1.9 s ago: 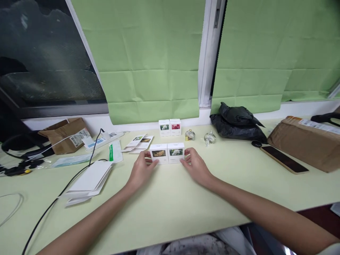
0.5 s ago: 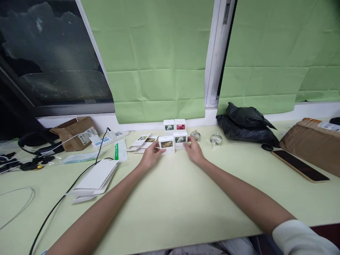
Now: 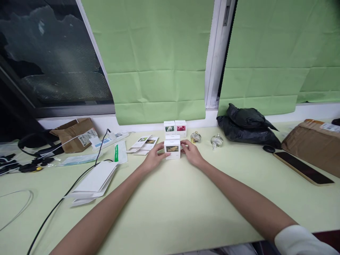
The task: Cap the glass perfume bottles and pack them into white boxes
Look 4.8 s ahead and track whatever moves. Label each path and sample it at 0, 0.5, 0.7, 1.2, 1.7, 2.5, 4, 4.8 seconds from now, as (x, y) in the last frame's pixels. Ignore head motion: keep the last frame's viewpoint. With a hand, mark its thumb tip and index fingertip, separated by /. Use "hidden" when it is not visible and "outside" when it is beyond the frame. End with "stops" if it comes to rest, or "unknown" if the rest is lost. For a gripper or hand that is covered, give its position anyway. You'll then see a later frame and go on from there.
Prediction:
white box with golden-brown picture: (172, 149) (172, 151) (179, 149) (182, 140) (181, 139) (180, 133) stops
white box with dark green flower picture: (173, 138) (169, 139) (166, 143) (168, 140) (168, 139) (169, 133) stops
left hand: (170, 153)/(169, 145) (168, 150)/(170, 148) (166, 151)/(167, 148) (164, 147)/(164, 146) (169, 145)/(162, 138) (170, 138)/(164, 134) (173, 151)/(171, 147) (170, 163)/(173, 158)
right hand: (182, 144)/(179, 144) (176, 155)/(177, 148) (182, 151)/(183, 147) (186, 143)/(187, 137) (185, 143)/(187, 132) (183, 133)/(181, 128) (194, 134)/(194, 129) (194, 159)/(192, 157)

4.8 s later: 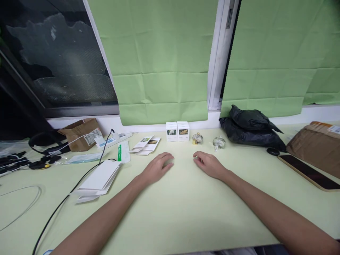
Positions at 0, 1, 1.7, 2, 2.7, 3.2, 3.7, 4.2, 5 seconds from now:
white box with light green flower picture: (142, 143) (142, 143) (142, 143) (144, 141) (150, 132) (188, 149) (188, 157) (185, 158) (186, 163)
left hand: (172, 164)/(175, 159) (172, 164)/(175, 161) (158, 149)/(157, 143) (146, 146)/(134, 142) (147, 141)/(148, 133) (176, 162)/(186, 152) (181, 158)/(175, 151) (180, 159)/(173, 154) (180, 161)/(183, 160)
right hand: (196, 160)/(194, 158) (197, 160)/(195, 161) (196, 160)/(194, 161) (196, 160)/(194, 160) (194, 160)/(193, 159) (187, 147)/(181, 150) (190, 151)/(185, 154) (190, 152)/(185, 156) (188, 158)/(189, 156)

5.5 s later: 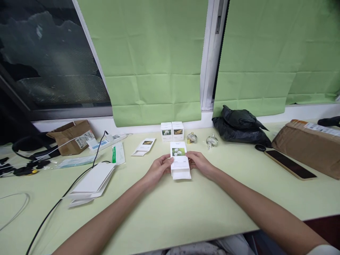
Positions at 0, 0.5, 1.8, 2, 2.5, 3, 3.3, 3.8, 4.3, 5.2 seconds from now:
left hand: (174, 158)/(175, 156) (171, 167)/(178, 159) (174, 171)/(178, 162) (175, 170)/(178, 163) (177, 171)/(180, 161) (173, 170)/(182, 160) (175, 172)/(181, 160) (181, 176)/(183, 161) (179, 169)/(181, 162) (177, 167)/(181, 160)
right hand: (184, 154)/(184, 158) (185, 156)/(184, 150) (186, 177)/(179, 159) (188, 176)/(180, 159) (188, 170)/(181, 162) (190, 167)/(182, 163) (189, 168)/(183, 161) (192, 172)/(182, 155) (188, 170)/(185, 171) (186, 165)/(182, 161)

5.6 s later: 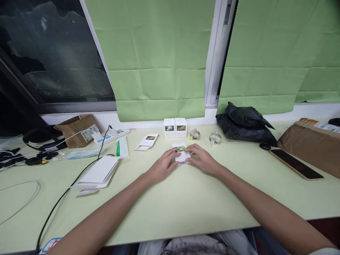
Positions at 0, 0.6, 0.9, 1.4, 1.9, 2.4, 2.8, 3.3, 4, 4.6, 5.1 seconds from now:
white box with light green flower picture: (182, 153) (181, 153) (181, 150) (181, 151) (181, 151) (168, 142) stops
white box with golden-brown picture: (148, 141) (148, 141) (148, 141) (148, 141) (148, 141) (148, 141) (148, 141) (149, 141) (147, 149) stops
left hand: (179, 162)/(182, 154) (177, 158)/(176, 150) (177, 158)/(173, 145) (177, 158)/(177, 150) (178, 161)/(178, 154) (166, 152)/(164, 145) (167, 152)/(165, 145) (149, 145)/(148, 138) (157, 153)/(157, 144) (168, 149)/(165, 145) (150, 151)/(150, 148)

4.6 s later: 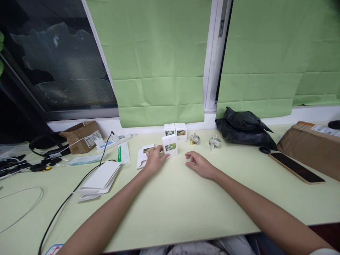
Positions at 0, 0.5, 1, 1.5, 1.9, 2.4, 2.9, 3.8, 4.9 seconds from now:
white box with golden-brown picture: (146, 154) (147, 155) (157, 169) (177, 180) (186, 168) (185, 168) (184, 166) (180, 169) (183, 168)
left hand: (168, 154)/(165, 149) (151, 156)/(151, 153) (156, 181)/(161, 168) (170, 199)/(181, 179) (180, 183)/(185, 165) (179, 185)/(184, 165) (178, 180)/(184, 161) (173, 185)/(181, 167) (178, 180)/(184, 164)
right hand: (187, 164)/(185, 157) (187, 164)/(186, 157) (184, 170)/(179, 166) (188, 172)/(181, 168) (193, 165)/(191, 162) (194, 172)/(190, 157) (193, 170)/(189, 158) (190, 181)/(184, 160) (193, 176)/(187, 162)

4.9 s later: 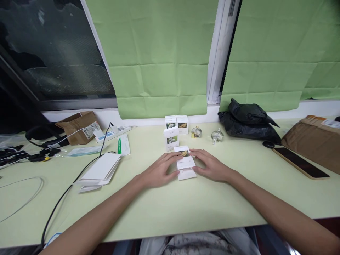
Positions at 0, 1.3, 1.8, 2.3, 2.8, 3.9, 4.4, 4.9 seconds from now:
white box with golden-brown picture: (185, 161) (182, 156) (182, 156) (182, 156) (182, 156) (183, 153) (185, 157) (186, 163)
left hand: (179, 172)/(186, 157) (181, 170)/(186, 161) (181, 170)/(184, 162) (180, 169)/(183, 164) (180, 169)/(184, 163) (179, 163)/(175, 149) (181, 165)/(180, 156) (175, 165)/(181, 156)
right hand: (195, 169)/(188, 154) (192, 168)/(191, 172) (193, 168)/(193, 170) (191, 167)/(185, 160) (191, 166)/(185, 162) (192, 159)/(188, 149) (192, 164)/(190, 155) (196, 165)/(191, 160)

